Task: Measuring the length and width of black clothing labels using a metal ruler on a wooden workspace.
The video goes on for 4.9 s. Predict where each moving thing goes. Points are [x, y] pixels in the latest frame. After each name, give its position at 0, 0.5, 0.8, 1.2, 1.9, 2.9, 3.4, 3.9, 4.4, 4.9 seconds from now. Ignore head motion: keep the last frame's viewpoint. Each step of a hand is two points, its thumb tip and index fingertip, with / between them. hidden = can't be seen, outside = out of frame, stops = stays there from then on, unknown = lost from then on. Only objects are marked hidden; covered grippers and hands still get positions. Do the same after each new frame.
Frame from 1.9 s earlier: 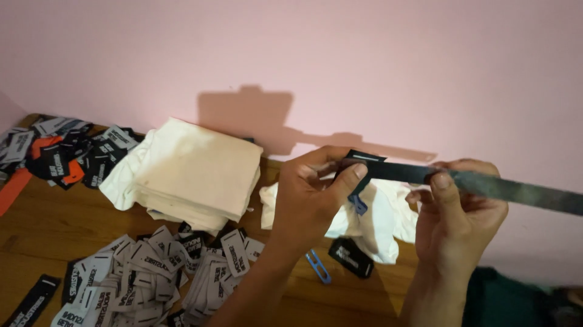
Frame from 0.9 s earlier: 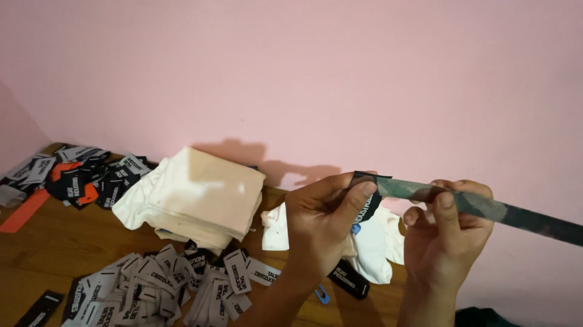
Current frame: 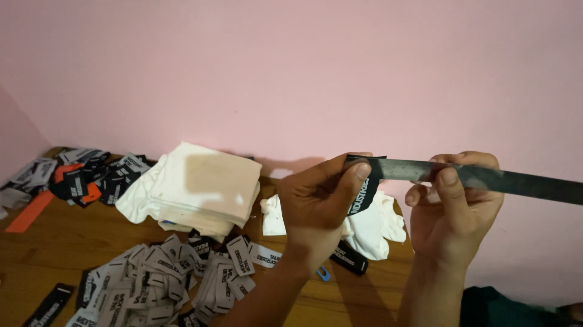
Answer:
metal ruler: [478, 178] [491, 178] [492, 176] [488, 173] [479, 175] [474, 179] [469, 174] [465, 180] stops
black clothing label: [364, 183] [373, 178] [372, 175] [377, 171] [374, 157] [380, 165] [372, 162] [372, 166] [371, 168] [375, 169]
left hand: [363, 167]/[369, 176] [372, 169]/[379, 168] [371, 167]/[371, 172] [370, 168]/[362, 150] [365, 168]/[359, 150] [359, 166]/[358, 146] [353, 161]/[353, 142] [347, 160]/[350, 145] [351, 163]/[348, 141] [346, 163]/[348, 145]
right hand: [445, 170]/[453, 163] [456, 170]/[450, 161] [452, 165]/[446, 158] [453, 162]/[448, 154] [440, 162]/[437, 155] [440, 171]/[465, 131] [435, 167]/[435, 138] [430, 172]/[442, 152] [438, 169]/[446, 145] [432, 174]/[446, 154]

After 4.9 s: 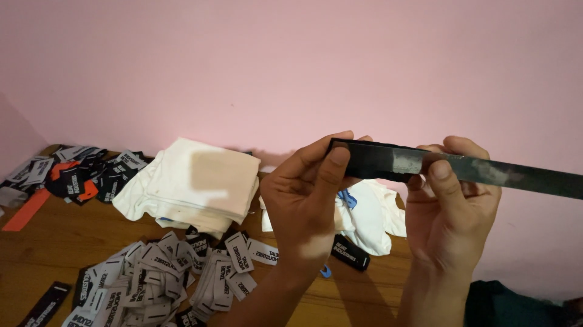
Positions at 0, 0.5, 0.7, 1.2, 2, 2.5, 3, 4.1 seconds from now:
metal ruler: [469, 170] [474, 172] [474, 172] [473, 170] [475, 172] [496, 215] [424, 229] [400, 220]
black clothing label: [373, 161] [374, 163] [373, 162] [374, 162] [377, 162] [338, 150] [390, 237] [319, 274]
left hand: [341, 154]/[344, 134] [341, 153]/[341, 140] [340, 153]/[342, 140] [338, 153]/[342, 139] [343, 154]/[347, 139] [317, 133]/[324, 124] [373, 224]/[371, 215] [312, 254]/[317, 256]
right hand: [435, 165]/[451, 144] [435, 164]/[453, 149] [433, 164]/[456, 155] [435, 161]/[455, 156] [433, 158]/[457, 154] [448, 191]/[457, 189] [417, 225]/[414, 225] [355, 239]/[360, 236]

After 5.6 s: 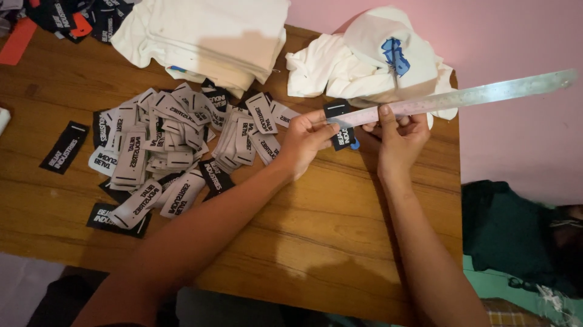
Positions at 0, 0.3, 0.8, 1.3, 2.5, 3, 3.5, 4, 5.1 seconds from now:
metal ruler: [451, 100] [455, 100] [495, 111] [509, 115] [500, 111] [507, 106] [353, 145] [318, 167] [317, 161]
black clothing label: [340, 124] [339, 124] [343, 135] [366, 138] hidden hidden hidden hidden hidden
small stack of black labels: [382, 127] [382, 127] [382, 127] [382, 127] [387, 136] [375, 129] [286, 109] [302, 115] [334, 117]
left hand: [342, 127]/[344, 113] [342, 127]/[342, 111] [348, 129]/[348, 124] [371, 132]/[369, 127] [378, 148]/[388, 124] [382, 140]/[376, 126] [301, 98]/[298, 102] [311, 113]/[312, 102] [323, 114]/[329, 97]
right hand: [386, 104]/[394, 107] [385, 103]/[394, 106] [477, 98]/[478, 102] [484, 100]/[482, 102] [480, 99]/[479, 103] [484, 99]/[485, 100] [349, 176]/[338, 145] [314, 194]/[314, 132] [352, 120]/[366, 96]

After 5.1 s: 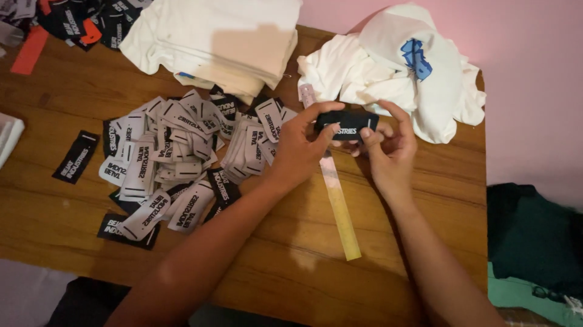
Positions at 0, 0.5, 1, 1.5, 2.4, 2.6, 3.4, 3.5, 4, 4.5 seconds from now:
small stack of black labels: [347, 125] [347, 132] [345, 132] [347, 137] [333, 148] [330, 151] [334, 146] [350, 133] [399, 137] [410, 140]
left hand: [335, 123]/[342, 104] [340, 125]/[337, 103] [338, 121]/[337, 111] [342, 127]/[342, 112] [290, 97]/[356, 141] [318, 112]/[353, 138] [345, 147]/[357, 119] [344, 141]/[356, 113] [282, 89]/[290, 84] [293, 128]/[291, 118]
right hand: [366, 128]/[382, 102] [362, 132]/[366, 117] [364, 128]/[364, 117] [334, 154]/[350, 118] [328, 162]/[345, 129] [325, 164]/[340, 131] [335, 149]/[338, 145] [354, 139]/[360, 130] [403, 132]/[401, 123] [338, 161]/[343, 140]

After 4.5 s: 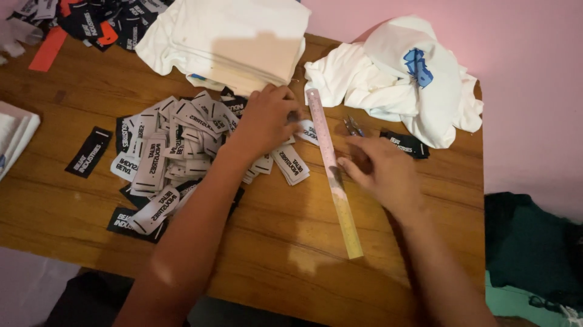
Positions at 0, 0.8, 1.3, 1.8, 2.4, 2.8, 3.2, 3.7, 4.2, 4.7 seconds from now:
metal ruler: [333, 173] [336, 176] [338, 171] [344, 159] [362, 159] stops
black label with white back: [306, 132] [323, 82] [317, 76] [358, 104] [384, 138] [379, 134] [380, 135] [377, 141] [374, 137] [378, 135]
left hand: [299, 129]/[297, 119] [293, 93]/[317, 90] [293, 87]/[312, 66] [341, 129]/[355, 105] [368, 152]/[357, 122] [356, 138]/[346, 118] [360, 140]/[350, 125] [370, 152]/[360, 141] [359, 140]/[351, 144] [365, 141]/[358, 143]
right hand: [342, 161]/[347, 141] [334, 178]/[345, 158] [336, 182]/[341, 163] [355, 161]/[356, 149] [374, 132]/[379, 136] [386, 130]/[380, 140] [383, 134]/[379, 138] [369, 144]/[375, 146] [370, 135]/[366, 142] [375, 135]/[372, 139]

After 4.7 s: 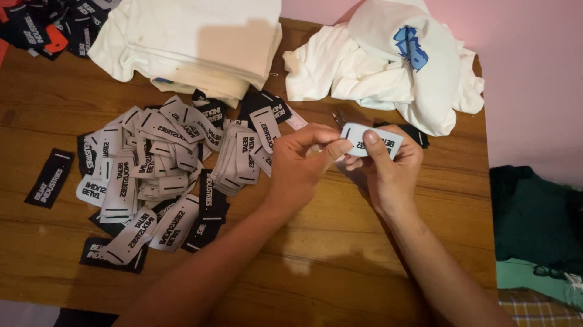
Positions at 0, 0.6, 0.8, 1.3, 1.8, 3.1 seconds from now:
metal ruler: [353, 177] [353, 177] [353, 177] [353, 177] [353, 177] [336, 166]
black label with white back: [371, 142] [364, 151] [364, 160] [355, 174] [360, 159] [321, 106]
left hand: [356, 145]/[349, 147] [365, 164]/[348, 163] [373, 168]/[359, 164] [357, 157]/[354, 155] [352, 155]/[354, 150] [305, 108]/[304, 105]
right hand: [368, 133]/[364, 137] [366, 147]/[366, 148] [372, 149]/[372, 160] [364, 162]/[372, 161] [363, 164]/[374, 155] [332, 169]/[339, 154]

